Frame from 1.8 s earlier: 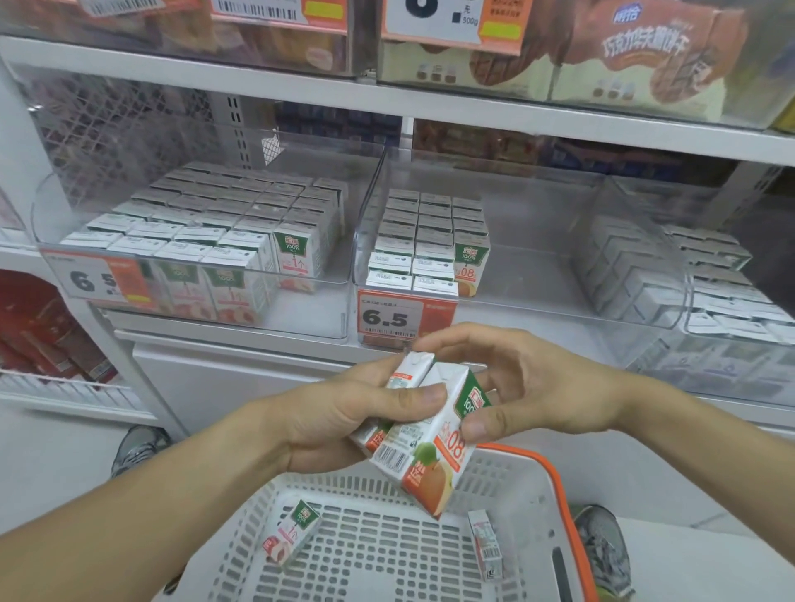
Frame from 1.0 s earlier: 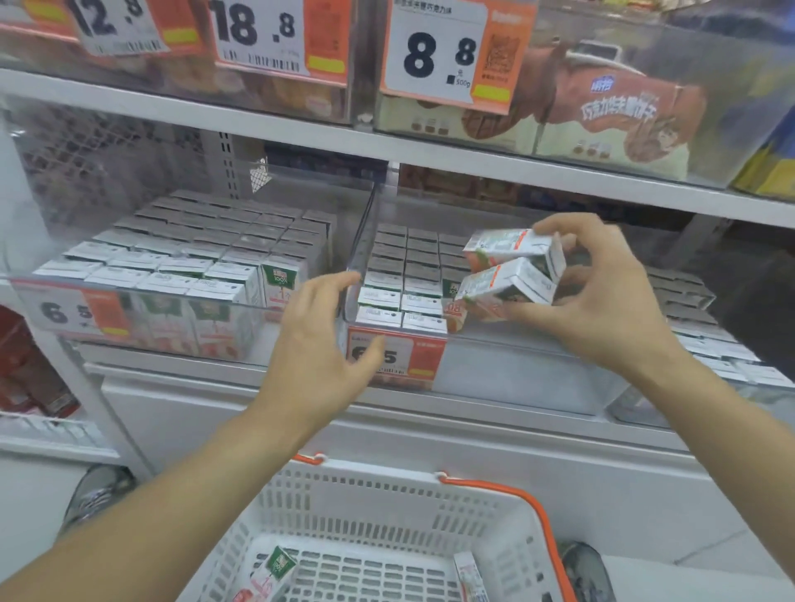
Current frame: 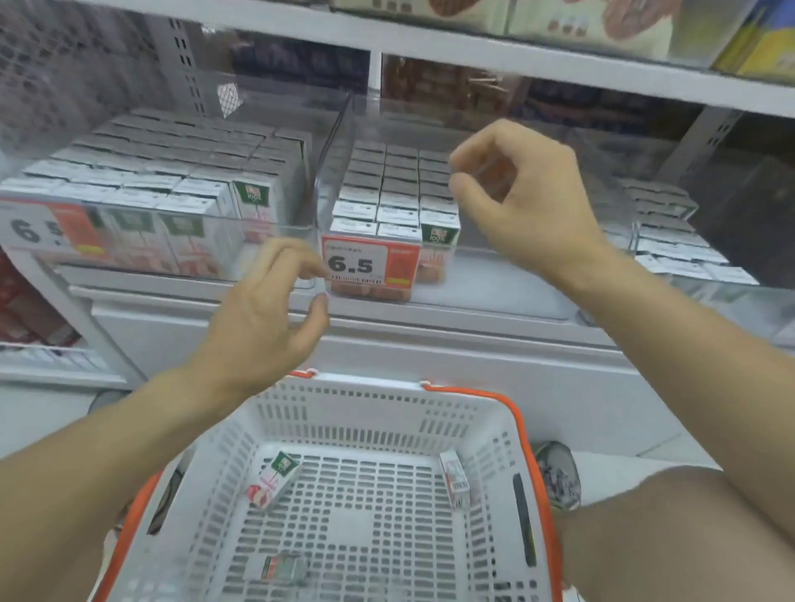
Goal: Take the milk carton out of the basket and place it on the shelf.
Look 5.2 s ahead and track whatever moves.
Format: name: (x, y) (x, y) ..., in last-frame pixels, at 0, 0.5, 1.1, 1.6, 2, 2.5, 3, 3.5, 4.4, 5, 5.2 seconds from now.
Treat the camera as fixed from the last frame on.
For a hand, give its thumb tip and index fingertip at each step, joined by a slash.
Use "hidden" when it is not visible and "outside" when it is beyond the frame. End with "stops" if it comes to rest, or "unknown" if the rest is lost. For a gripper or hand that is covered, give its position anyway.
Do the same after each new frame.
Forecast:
white and pink peach carton: (273, 479) (276, 478) (290, 472) (301, 432) (253, 369) (266, 329) (265, 320) (328, 330) (292, 413) (161, 82) (160, 136)
white and pink peach carton: (455, 478) (446, 491) (434, 481) (387, 415) (322, 340) (330, 326) (392, 325) (413, 313) (340, 391) (232, 155) (230, 178)
left hand: (320, 295)/(322, 272) (273, 481)/(264, 453) (298, 495)/(278, 449) (330, 409)/(339, 407) (321, 334)/(344, 322) (324, 335)/(350, 306) (325, 325)/(320, 321) (338, 265)/(393, 307) (344, 405)/(373, 346) (144, 228)/(123, 183) (168, 262)/(150, 211)
right hand: (458, 177)/(455, 169) (423, 462)/(416, 449) (432, 480)/(439, 450) (398, 416)/(404, 379) (317, 373)/(349, 279) (334, 320)/(313, 281) (396, 328)/(362, 294) (399, 293)/(381, 299) (355, 371)/(321, 352) (248, 180)/(237, 103) (240, 187)/(205, 134)

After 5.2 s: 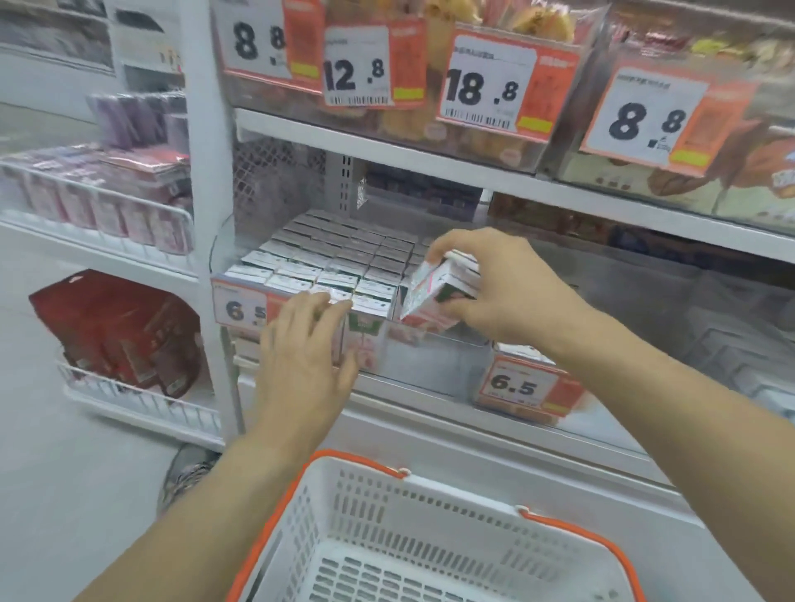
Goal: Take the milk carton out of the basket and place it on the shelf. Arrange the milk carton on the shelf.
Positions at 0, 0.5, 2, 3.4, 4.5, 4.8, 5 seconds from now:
white and pink peach carton: (439, 298) (401, 339) stops
white and orange carton: hidden hidden (430, 596) (592, 398) stops
left hand: (350, 356)/(346, 310) (357, 350)/(353, 311) (437, 574)/(423, 594) (546, 378)/(521, 307) (537, 384)/(516, 307) stops
right hand: (444, 307)/(427, 261) (405, 310)/(397, 296) (451, 599)/(445, 591) (620, 375)/(604, 369) (540, 276)/(555, 269) (575, 287)/(589, 282) (560, 319)/(574, 345)

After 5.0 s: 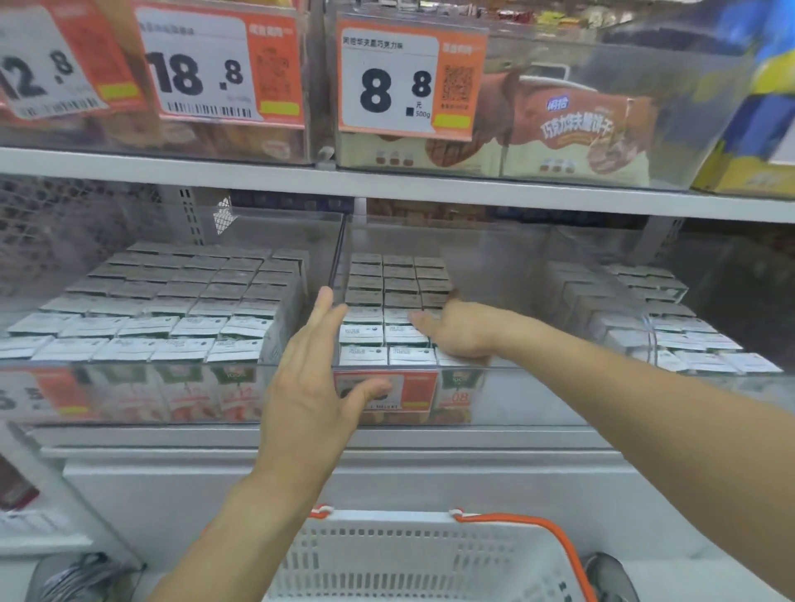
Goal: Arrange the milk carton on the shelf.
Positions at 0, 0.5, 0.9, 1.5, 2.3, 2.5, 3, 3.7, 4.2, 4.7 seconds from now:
left hand: (387, 388)/(345, 312) (357, 375)/(323, 312) (206, 367)/(160, 328) (148, 393)/(93, 347) (157, 402)/(110, 350) (163, 401)/(119, 353) (170, 405)/(125, 354) (128, 385)/(101, 342) (513, 404)/(514, 356) (702, 393)/(639, 271)
right hand: (414, 309)/(444, 330) (422, 344)/(445, 305) (205, 326)/(205, 277) (188, 337)/(254, 298) (242, 257)/(287, 240) (250, 255)/(285, 253) (245, 258)/(273, 244) (214, 268)/(230, 230) (624, 344)/(605, 337) (673, 335)/(686, 309)

